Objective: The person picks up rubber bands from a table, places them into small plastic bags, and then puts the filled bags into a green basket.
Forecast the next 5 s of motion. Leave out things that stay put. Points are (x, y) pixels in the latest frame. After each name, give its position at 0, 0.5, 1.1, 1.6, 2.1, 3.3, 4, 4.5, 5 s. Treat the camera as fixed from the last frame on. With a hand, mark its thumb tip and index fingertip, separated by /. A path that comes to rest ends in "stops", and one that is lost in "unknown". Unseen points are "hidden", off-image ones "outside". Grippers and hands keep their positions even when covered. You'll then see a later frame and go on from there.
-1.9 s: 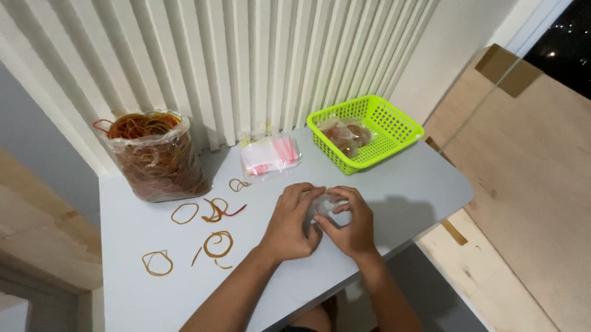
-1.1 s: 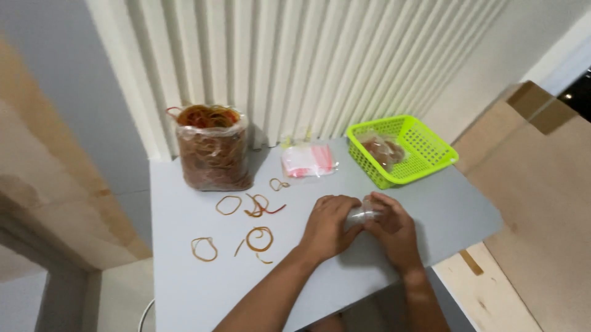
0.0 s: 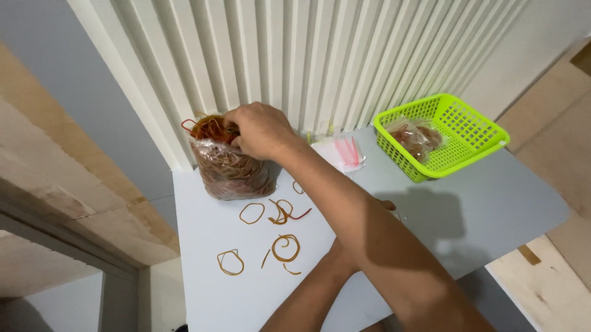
small clear zip bag: (397, 217) hidden hidden (393, 229) (395, 225) (387, 226) stops
large handful of rubber bands: hidden (225, 104) (274, 228) (274, 237) (275, 244) stops
small bunch of tan rubber bands: hidden hidden hidden hidden (291, 216) (411, 198) stops
left hand: (375, 241)/(373, 227) (384, 241)/(375, 236) (391, 254)/(383, 239) (407, 252)/(392, 235) (400, 252)/(385, 242) (396, 247)/(389, 211) (393, 246)/(391, 210) (393, 245)/(387, 215) (400, 252)/(390, 219)
right hand: (234, 141)/(227, 127) (241, 102)/(230, 88) (288, 220)/(276, 201) (301, 231)/(291, 213) (298, 217)/(294, 211) (427, 207)/(435, 191) (412, 213)/(410, 208) (293, 249)/(276, 231) (284, 229)/(278, 225)

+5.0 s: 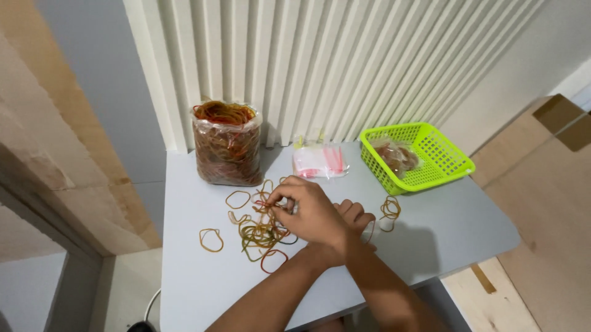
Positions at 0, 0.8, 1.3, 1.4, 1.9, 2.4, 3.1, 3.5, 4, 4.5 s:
small clear zip bag: (368, 231) (367, 229) (368, 227) (367, 225) (364, 226) (371, 232) (370, 231) (370, 224) (368, 223) (366, 217)
small bunch of mixed-colour rubber bands: (265, 205) (358, 172) (394, 208) (394, 209) (394, 209) (394, 209) (394, 209) (387, 210) (396, 217) (382, 227)
left hand: (375, 253)/(370, 223) (373, 247)/(374, 220) (370, 241)/(371, 213) (371, 241)/(371, 212) (373, 244)/(376, 211) (368, 250)/(384, 218) (372, 246)/(380, 219) (367, 237)/(377, 212) (365, 235)/(374, 209) (364, 231)/(370, 203)
right hand: (276, 211)/(271, 205) (363, 172)/(362, 167) (409, 206)/(407, 197) (412, 206)/(410, 199) (371, 234)/(370, 223) (370, 236)/(367, 224) (379, 233)/(377, 212) (383, 216)/(395, 207) (412, 210)/(410, 208) (390, 222)/(389, 216)

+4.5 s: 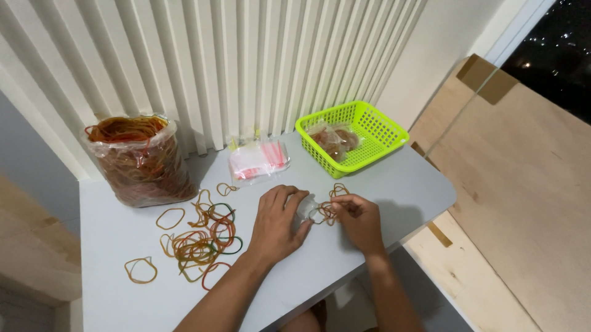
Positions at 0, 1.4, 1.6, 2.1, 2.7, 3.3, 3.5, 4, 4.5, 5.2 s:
small bunch of mixed-colour rubber bands: (325, 213) (327, 220) (325, 219) (325, 219) (325, 219) (322, 218) (322, 217) (325, 203) (305, 214) (305, 213)
left hand: (308, 222)/(308, 193) (306, 221)/(305, 193) (306, 222)/(305, 194) (307, 222)/(307, 194) (305, 217)/(302, 211) (307, 224)/(308, 196) (307, 224)/(307, 197) stops
right hand: (334, 206)/(332, 200) (351, 211)/(349, 208) (354, 193)/(352, 184) (348, 174)/(350, 179) (241, 221)/(231, 208) (331, 229)/(322, 212) (332, 218)/(332, 219) (331, 210)/(327, 202) (308, 211)/(307, 207) (309, 210)/(312, 206)

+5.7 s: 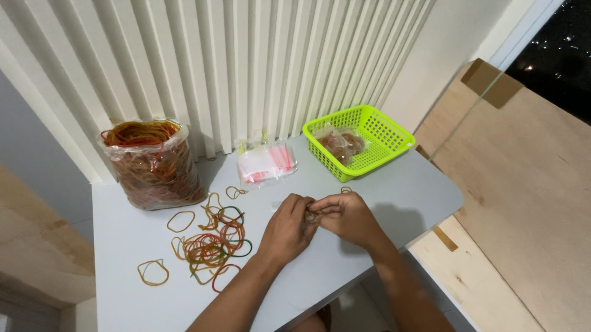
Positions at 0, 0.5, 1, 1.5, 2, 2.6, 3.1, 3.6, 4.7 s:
right hand: (320, 221)/(310, 208) (313, 216)/(313, 210) (316, 219)/(317, 208) (317, 215)/(313, 208) (313, 214)/(308, 210) (323, 221)/(310, 218) (323, 231)/(308, 217) (324, 232)/(312, 218) (352, 190)/(362, 185)

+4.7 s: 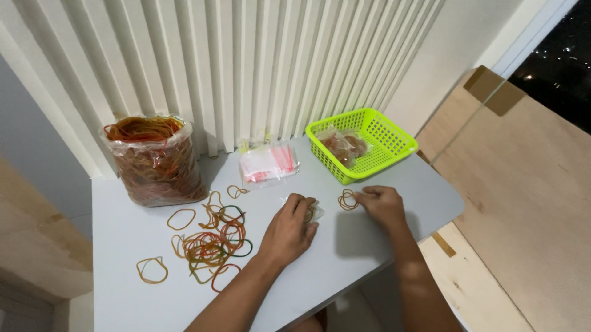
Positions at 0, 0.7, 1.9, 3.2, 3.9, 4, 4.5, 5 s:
small bunch of tan rubber bands: (348, 199) (341, 218) (315, 216) (313, 215) hidden hidden hidden hidden
left hand: (312, 225)/(313, 203) (314, 228)/(314, 203) (310, 225)/(313, 204) (314, 226)/(316, 205) (314, 225)/(319, 206) (314, 225)/(321, 206) (308, 225)/(314, 209) (307, 220)/(308, 219)
right hand: (355, 194)/(365, 189) (348, 210)/(345, 209) (312, 214)/(308, 213) (313, 213)/(316, 210) (308, 216)/(309, 210) (312, 217)/(312, 212) (315, 221)/(320, 219) (315, 221)/(316, 218)

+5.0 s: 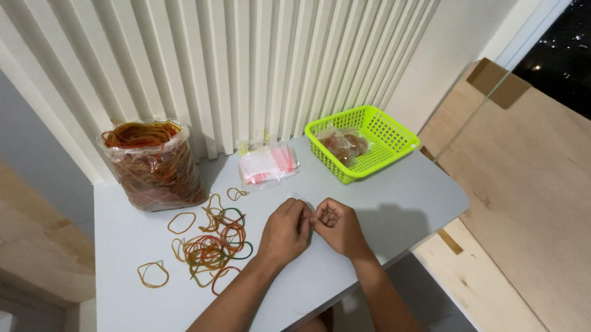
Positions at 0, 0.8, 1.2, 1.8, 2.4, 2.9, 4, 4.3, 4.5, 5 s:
small clear zip bag: (308, 210) (310, 202) (315, 204) (311, 195) (308, 211) (310, 233) stops
left hand: (306, 220)/(308, 218) (304, 225)/(306, 216) (312, 227)/(313, 217) (315, 214)/(312, 214) (305, 206)/(305, 200) (307, 206)/(307, 214) (299, 203)/(302, 217) (300, 203)/(302, 217) (299, 203)/(304, 216) (307, 204)/(308, 210)
right hand: (315, 220)/(317, 218) (317, 212)/(318, 211) (323, 209)/(323, 206) (322, 216)/(323, 204) (311, 214)/(308, 210) (312, 212)/(305, 215) (313, 205)/(309, 217) (314, 206)/(311, 221) (315, 205)/(312, 220) (321, 201)/(314, 221)

